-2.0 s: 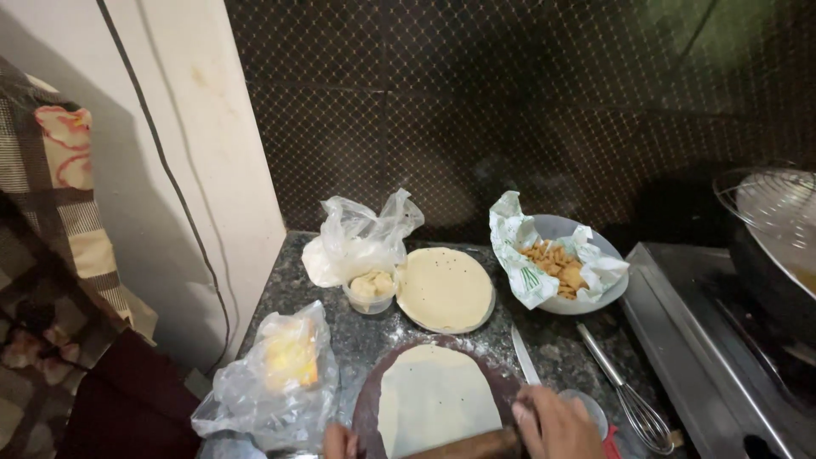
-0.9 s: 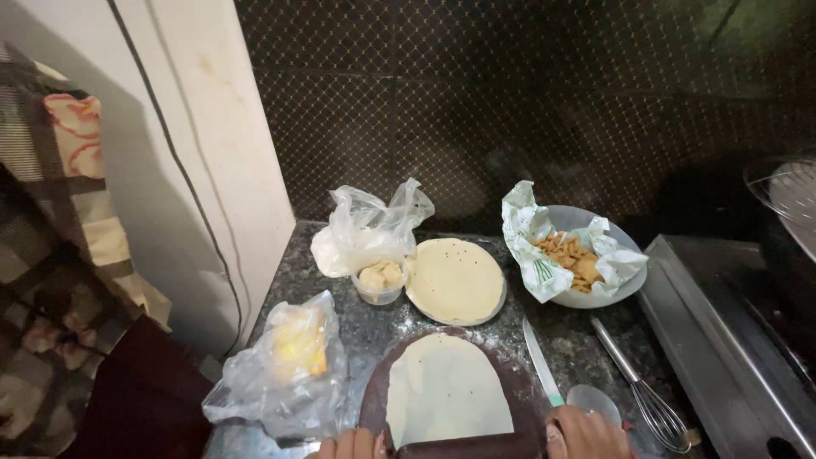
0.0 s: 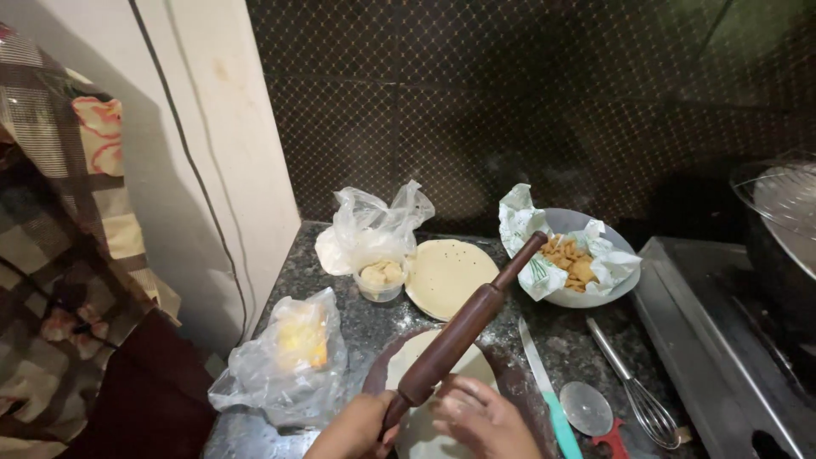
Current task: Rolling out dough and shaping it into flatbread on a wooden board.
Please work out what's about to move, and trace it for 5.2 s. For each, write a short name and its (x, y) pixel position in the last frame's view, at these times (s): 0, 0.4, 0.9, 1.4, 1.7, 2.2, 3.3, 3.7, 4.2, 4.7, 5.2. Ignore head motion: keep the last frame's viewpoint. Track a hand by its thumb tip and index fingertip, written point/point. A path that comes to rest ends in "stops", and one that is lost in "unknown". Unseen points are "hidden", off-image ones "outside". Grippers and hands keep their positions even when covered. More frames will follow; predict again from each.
dark wooden rolling pin: (451, 344) (451, 336) (391, 288) (388, 278) (396, 280) (363, 290) (351, 312) (354, 313) (354, 309) stops
thin rolled dough sheet: (433, 398) (433, 398) (433, 398) (433, 398) (433, 398) (433, 398) (433, 398) (433, 398) (437, 403) (446, 408) (492, 397)
left hand: (391, 396)/(388, 432) (389, 391)/(391, 413) (362, 367)/(360, 376) (364, 344)/(374, 381) (377, 348)/(395, 383) (376, 357)/(385, 384) (367, 377)/(382, 400) (366, 380)/(382, 404) (359, 374)/(378, 399) stops
right hand: (454, 398)/(449, 382) (446, 386)/(441, 388) (418, 284)/(407, 273) (431, 307)/(424, 305) (408, 317)/(407, 311) (402, 320)/(398, 324) (369, 280)/(364, 271) (366, 262)/(366, 254) (431, 349)/(432, 334) (450, 360)/(455, 349) (493, 336)/(478, 332)

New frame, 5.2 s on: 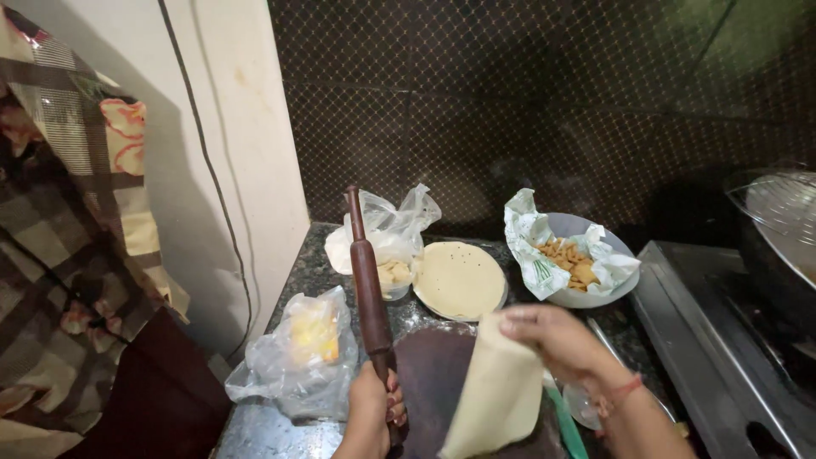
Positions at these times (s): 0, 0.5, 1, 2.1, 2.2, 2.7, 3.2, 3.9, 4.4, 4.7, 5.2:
dark wooden rolling pin: (370, 297) (371, 296) (480, 394) (470, 438) (466, 453) (463, 400) (468, 361) (457, 455) (445, 370) (454, 343) (444, 412)
thin rolled dough sheet: (497, 386) (458, 397) stops
left hand: (374, 363)/(387, 387) (370, 361)/(388, 388) (416, 356)/(388, 379) (391, 384)/(374, 363) (382, 402)/(369, 376) (396, 342)/(393, 335) (410, 304)/(412, 291) (395, 406)/(391, 404) (380, 315)/(380, 303) (393, 287)/(396, 274) (350, 391)/(348, 377)
right hand: (502, 326)/(486, 322) (552, 386)/(527, 397) (551, 382)/(550, 368) (550, 456)/(557, 441) outside (540, 384)/(551, 383) (546, 346)/(556, 343) outside (522, 339)/(531, 335) (516, 307)/(530, 304) (522, 393)/(530, 386)

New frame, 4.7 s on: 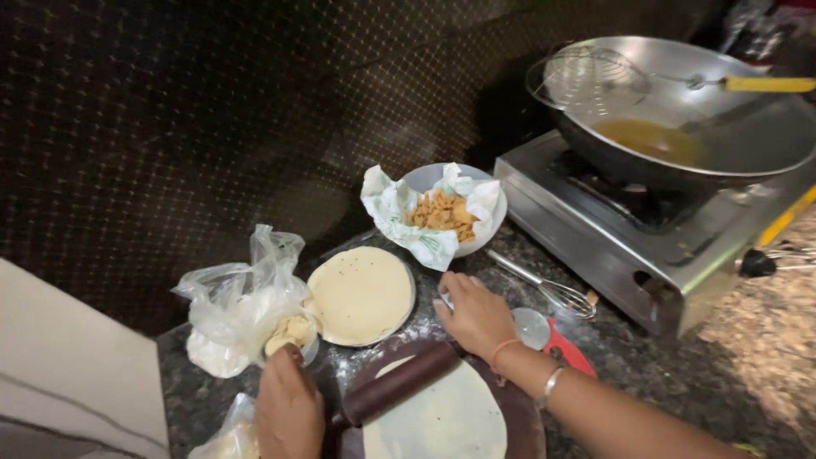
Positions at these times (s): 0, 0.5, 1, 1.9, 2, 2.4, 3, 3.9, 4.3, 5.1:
dark wooden rolling pin: (400, 384) outside outside (420, 416) (423, 434) outside (392, 381) outside (449, 396) (485, 458)
left hand: (299, 368)/(294, 352) outside outside (301, 438)/(292, 436) outside outside (277, 394)/(266, 387) outside (360, 391)/(326, 391) outside
right hand: (437, 305)/(446, 293) (493, 398)/(496, 385) (517, 396)/(522, 379) (460, 343)/(471, 338) (472, 359)/(480, 352) (502, 409)/(511, 393) (415, 300)/(425, 292) (534, 413)/(538, 401) (479, 315)/(485, 301) (545, 381)/(547, 373)

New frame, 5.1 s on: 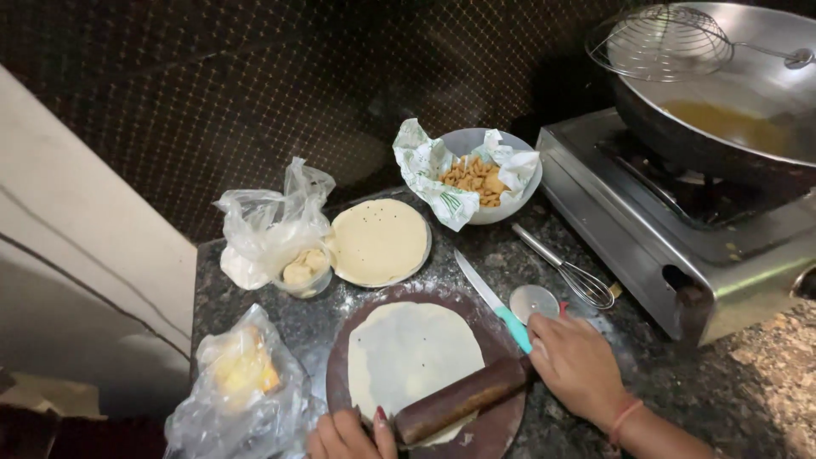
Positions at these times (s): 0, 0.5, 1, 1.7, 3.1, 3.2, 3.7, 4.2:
dark wooden rolling pin: (460, 400) (428, 408) (428, 396) (436, 416) (425, 411) (432, 424) (424, 338) (407, 297)
left hand: (379, 409)/(356, 422) (331, 416)/(323, 436) (340, 402)/(324, 409) (340, 426)/(333, 451) (334, 414)/(314, 406) (340, 430)/(326, 436) (329, 316)/(316, 324) (316, 249)/(306, 257)
right hand: (534, 344)/(539, 337) (489, 342)/(499, 328) (491, 329)/(488, 312) (503, 349)/(504, 335) (496, 350)/(499, 340) (501, 361)/(506, 346) (478, 268)/(480, 264) (451, 232)/(459, 227)

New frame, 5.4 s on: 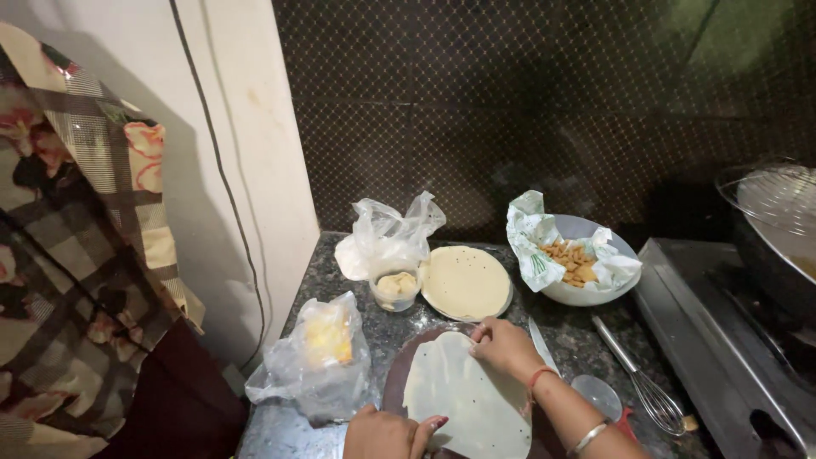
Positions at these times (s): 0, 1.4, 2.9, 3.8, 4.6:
dark wooden rolling pin: (446, 454) outside outside outside (478, 406)
thin rolled dough sheet: (464, 395) (530, 344) (483, 307) (465, 392) (468, 382)
left hand: (437, 426)/(405, 446) (433, 417)/(400, 445) (424, 426)/(407, 442) (425, 424)/(406, 438) (393, 381)/(381, 407)
right hand: (474, 352)/(479, 340) (519, 295)/(507, 297) (510, 348)/(475, 333) (517, 385)/(526, 372) (540, 373)/(551, 377)

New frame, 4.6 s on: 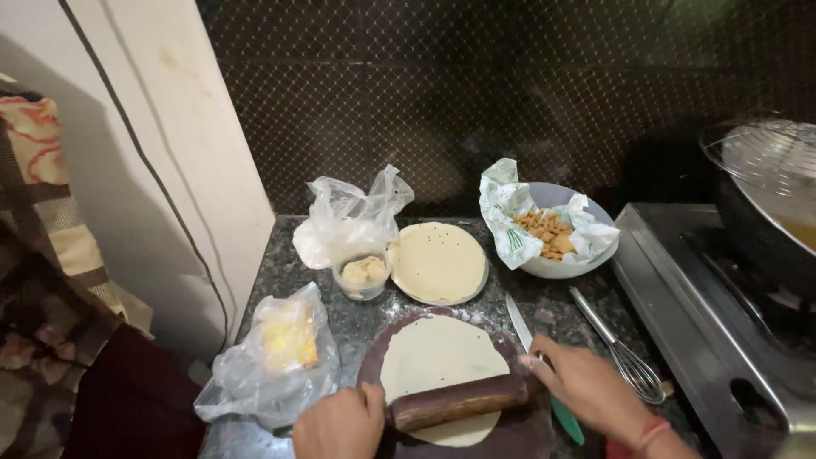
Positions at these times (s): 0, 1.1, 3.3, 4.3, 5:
dark wooden rolling pin: (459, 402) (468, 397) (478, 413) (484, 378) (482, 440)
left hand: (366, 382)/(355, 411) (392, 371)/(367, 376) (391, 390)/(362, 380) (400, 357)/(388, 364) (381, 424)/(368, 441)
right hand: (524, 363)/(535, 364) (538, 364)/(542, 361) (544, 365)/(549, 357) (558, 350)/(560, 349) (563, 389)/(567, 387)

